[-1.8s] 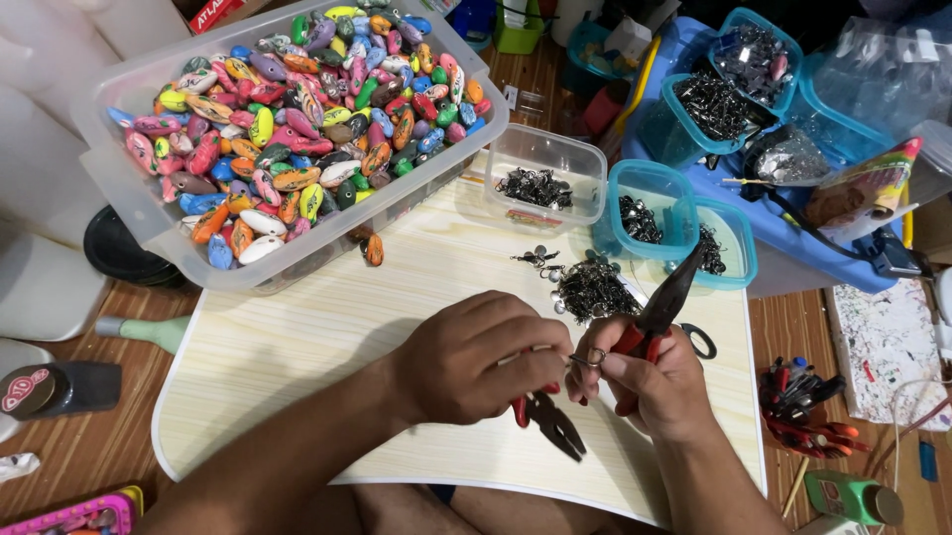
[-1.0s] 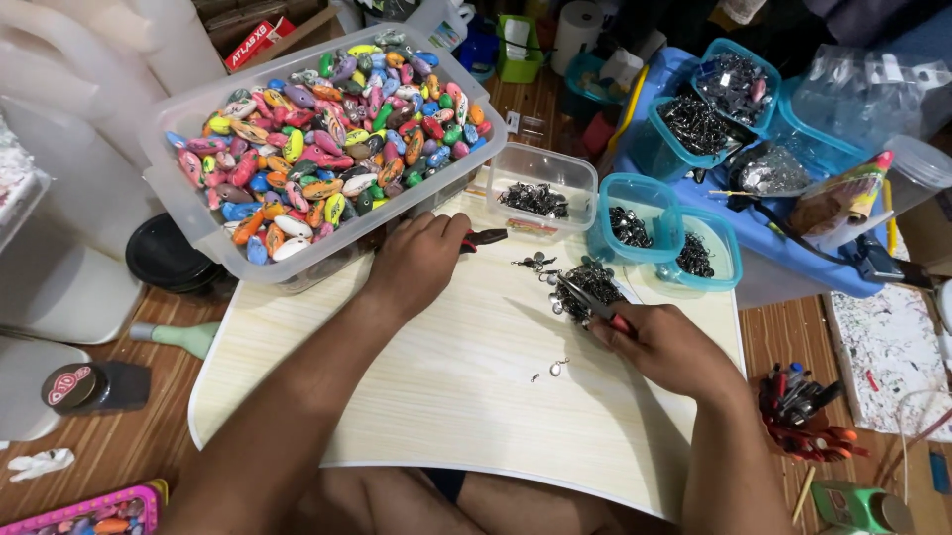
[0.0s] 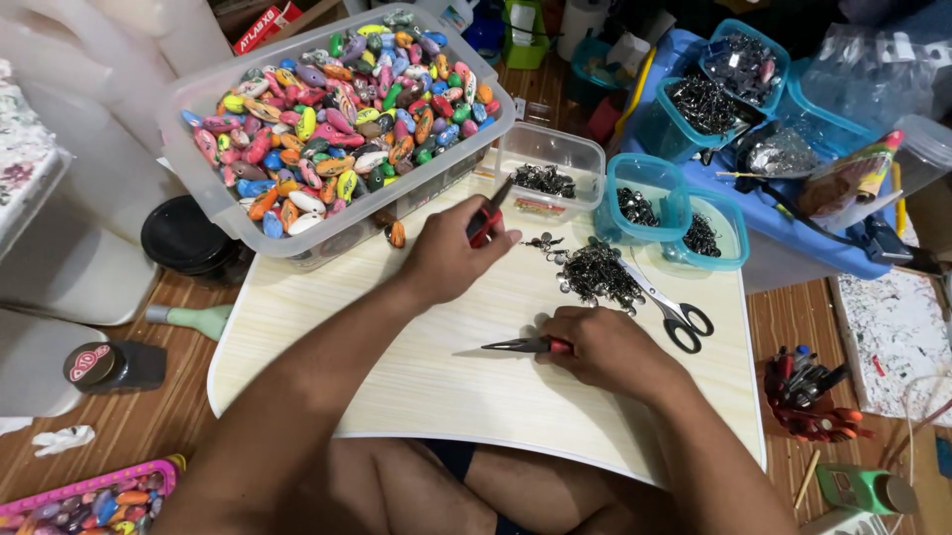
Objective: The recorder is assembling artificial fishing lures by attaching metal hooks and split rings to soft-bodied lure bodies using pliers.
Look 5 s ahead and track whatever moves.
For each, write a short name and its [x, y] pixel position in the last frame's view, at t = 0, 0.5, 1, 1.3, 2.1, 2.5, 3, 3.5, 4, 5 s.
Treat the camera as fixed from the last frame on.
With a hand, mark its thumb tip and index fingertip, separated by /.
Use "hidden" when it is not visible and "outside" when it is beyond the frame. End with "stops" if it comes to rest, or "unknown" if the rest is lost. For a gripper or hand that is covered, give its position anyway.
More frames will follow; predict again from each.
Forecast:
red-handled needle-nose pliers: [546, 345] [577, 336] [661, 271] [649, 270] [554, 299] [647, 261] [651, 256] [655, 253] [647, 256] [653, 248]
red-and-black combination pliers: [485, 218] [484, 225] [557, 384] [537, 338] [492, 238] [517, 288] [520, 346] [513, 331] [500, 270] [532, 249]
left hand: [508, 239]/[498, 235] [509, 244]/[499, 240] [543, 373]/[561, 369] [521, 332]/[531, 334] [498, 252]/[497, 243] [500, 291]/[517, 282] [512, 325]/[530, 302] [495, 311]/[507, 288] [481, 270]/[495, 233] [518, 261]/[526, 243]
right hand: [552, 359]/[539, 341] [571, 348]/[558, 332] [618, 290]/[617, 279] [609, 289]/[607, 278] [537, 320]/[536, 302] [620, 269]/[626, 263] [629, 260]/[637, 252] [636, 259]/[644, 249] [629, 261]/[636, 253] [634, 265]/[627, 251]

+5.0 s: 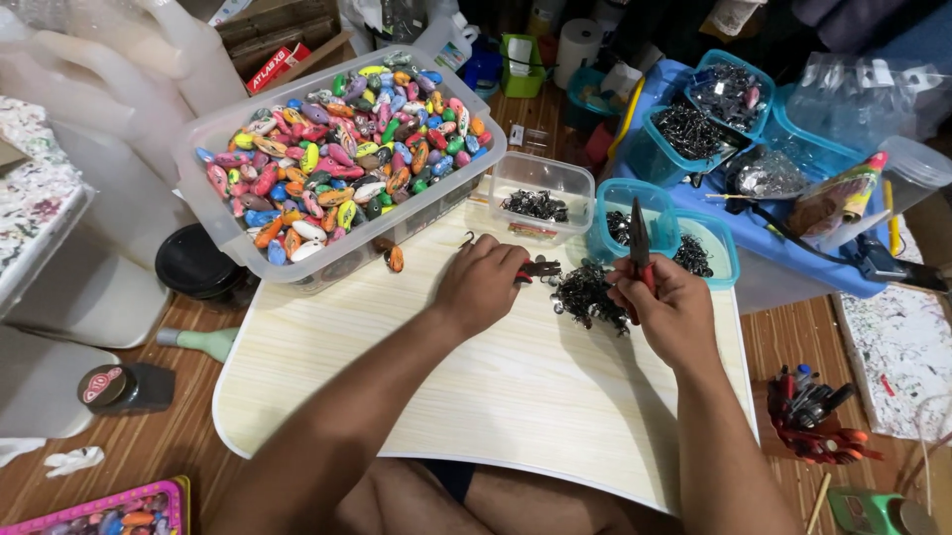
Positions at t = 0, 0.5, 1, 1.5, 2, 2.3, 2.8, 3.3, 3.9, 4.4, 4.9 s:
red-handled needle-nose pliers: [641, 266] [635, 268] [596, 288] [595, 283] [604, 286] [595, 290] [600, 291] [617, 278] [547, 300] [594, 306] [608, 323]
red-and-black combination pliers: [527, 269] [526, 265] [511, 274] [498, 266] [502, 271] [511, 286] [498, 260] [516, 284] [463, 229] [494, 256] [508, 271]
black hook with ring and spinner: hidden hidden [547, 278] [548, 277] [548, 280] [547, 281] [523, 269] [519, 251] [514, 229] [543, 267] [556, 295]
left hand: [513, 281]/[520, 263] [520, 275]/[530, 253] [530, 287]/[528, 284] [535, 275]/[521, 270] [536, 290]/[525, 279] [530, 283]/[526, 283] [520, 274]/[516, 263] [551, 315]/[537, 299] [507, 236]/[488, 233] [534, 271]/[518, 264] [546, 299]/[534, 285]
right hand: [623, 283]/[616, 269] [619, 280]/[610, 269] [563, 292]/[563, 278] [563, 294]/[563, 281] [563, 303]/[572, 277] [552, 308]/[569, 282] [558, 308]/[573, 280] [573, 297]/[591, 280] [531, 318]/[519, 312] [554, 310]/[567, 283] [567, 302]/[569, 299]

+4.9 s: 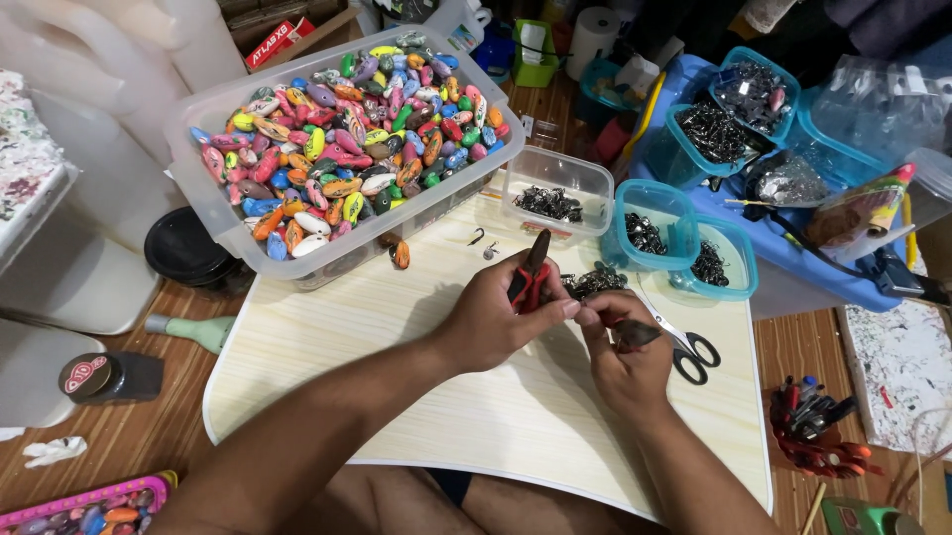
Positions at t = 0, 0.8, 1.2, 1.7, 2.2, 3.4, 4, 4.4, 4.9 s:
red-handled needle-nose pliers: [629, 334] [641, 291] [641, 289] [632, 355] [618, 357] [552, 357] [536, 349] [545, 346] [553, 349]
red-and-black combination pliers: [528, 276] [529, 288] [520, 283] [516, 299] [519, 307] [485, 274] [490, 282] [497, 279] [500, 280]
black hook with ring and spinner: [577, 303] [602, 308] [603, 306] [573, 291] [569, 299] [519, 287] [524, 287] [533, 287] [536, 289]
left hand: [567, 309]/[555, 292] [523, 292]/[527, 313] [523, 285]/[521, 305] [526, 307]/[519, 318] [532, 313]/[520, 328] [498, 278]/[476, 274] [505, 289]/[478, 281] [515, 288]/[482, 277] [519, 289]/[485, 276]
right hand: [587, 310]/[589, 307] [614, 302]/[605, 306] [612, 300]/[603, 307] [596, 316]/[596, 321] [588, 317]/[584, 327] [546, 380]/[558, 298] [532, 367]/[543, 294] [543, 363]/[551, 289] [550, 364]/[554, 293]

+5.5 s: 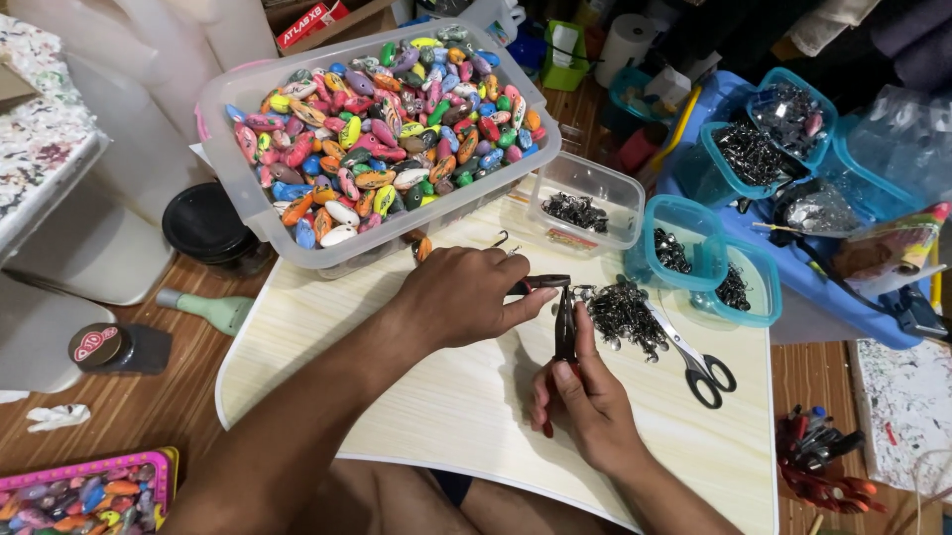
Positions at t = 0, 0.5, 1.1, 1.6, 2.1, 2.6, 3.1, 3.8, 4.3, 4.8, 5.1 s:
red-handled needle-nose pliers: [564, 357] [564, 358] [558, 372] [563, 364] [572, 359] [587, 352] [634, 344] [624, 340] [623, 338] [621, 338] [624, 330]
red-and-black combination pliers: [527, 284] [524, 284] [508, 276] [511, 280] [512, 279] [502, 274] [504, 281] stops
black hook with ring and spinner: [564, 294] [561, 294] [542, 295] [547, 296] [549, 293] [538, 291] [540, 300] [542, 311] [544, 309] stops
left hand: [548, 295]/[507, 282] [547, 293]/[505, 285] [531, 286]/[495, 269] [534, 291]/[498, 275] [536, 288]/[493, 280] [527, 282]/[491, 269] [527, 290]/[493, 276] [525, 299]/[494, 286] [526, 298]/[495, 285] [528, 295]/[497, 285] [530, 290]/[499, 280]
right hand: [559, 371]/[583, 302] [564, 373]/[582, 302] [558, 390]/[565, 313] [549, 389]/[566, 306] [556, 387]/[575, 297] [581, 385]/[592, 301] [630, 355]/[620, 314] [635, 344]/[632, 324] stops

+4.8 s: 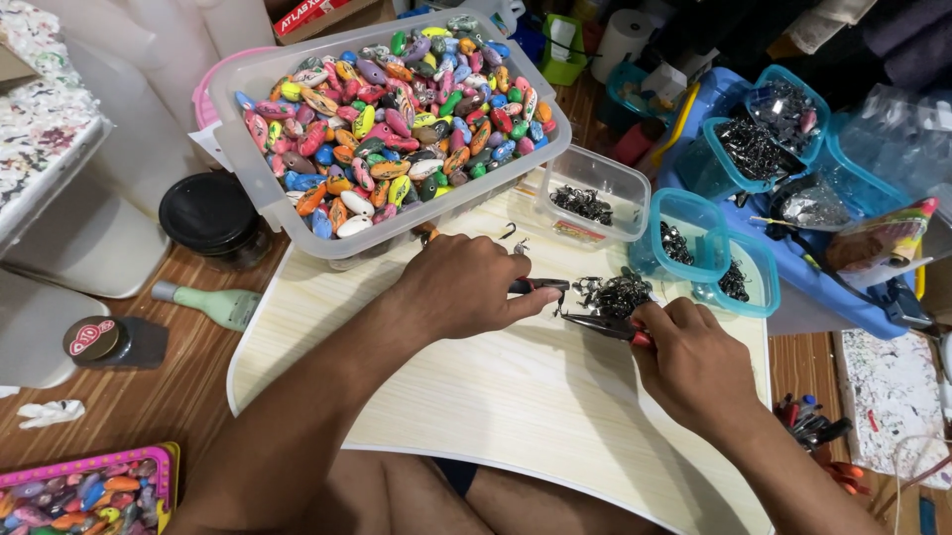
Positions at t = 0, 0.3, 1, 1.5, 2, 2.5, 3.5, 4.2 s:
red-handled needle-nose pliers: [631, 334] [634, 326] [651, 282] [645, 316] [606, 313] [692, 275] [685, 276] [656, 300]
red-and-black combination pliers: [527, 285] [526, 280] [525, 266] [518, 267] [530, 268] [532, 261] [578, 284] [542, 244]
black hook with ring and spinner: [561, 305] [560, 300] [565, 278] [555, 284] [570, 280] hidden hidden hidden
left hand: [546, 291]/[512, 281] [548, 287]/[513, 276] [548, 271]/[506, 272] [544, 275]/[511, 263] [552, 281]/[519, 264] [528, 275]/[525, 251] [571, 294]/[585, 274] [583, 267]/[570, 257]
right hand: [642, 341]/[639, 321] [647, 338]/[646, 321] [656, 278]/[679, 252] [623, 324]/[634, 329] [578, 293]/[578, 288] [647, 268]/[642, 267] [653, 298]/[649, 275] [627, 295]/[623, 284]

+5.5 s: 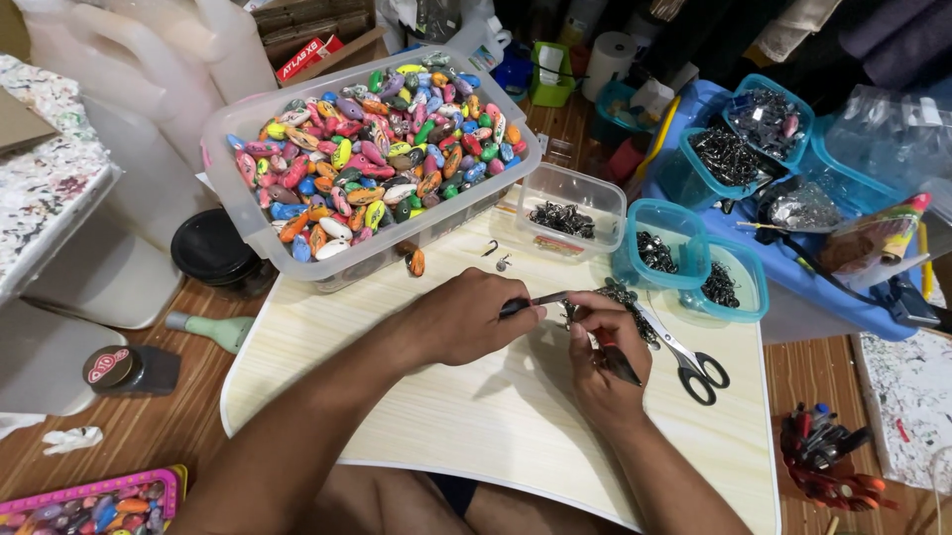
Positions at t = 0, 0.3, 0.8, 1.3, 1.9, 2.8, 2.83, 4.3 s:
red-handled needle-nose pliers: [610, 357] [609, 354] [608, 355] [611, 347] [549, 362] [553, 351] [553, 352] [598, 356]
red-and-black combination pliers: [521, 305] [522, 306] [522, 306] [520, 302] [493, 278] [507, 286] [507, 286] [493, 305]
black hook with ring and spinner: [568, 308] [570, 308] [568, 308] [563, 310] [533, 286] [546, 288] [546, 288] [530, 325]
left hand: [534, 311]/[514, 326] [535, 312]/[514, 325] [534, 315]/[513, 326] [530, 308]/[504, 320] [509, 284]/[483, 286] [530, 290]/[495, 295] [530, 290]/[495, 293] [513, 316]/[477, 303]
right hand: [578, 323]/[581, 327] [577, 321]/[581, 327] [576, 321]/[580, 327] [572, 324]/[569, 322] [542, 385]/[557, 308] [552, 360]/[565, 294] [552, 359]/[564, 295] [596, 366]/[575, 324]

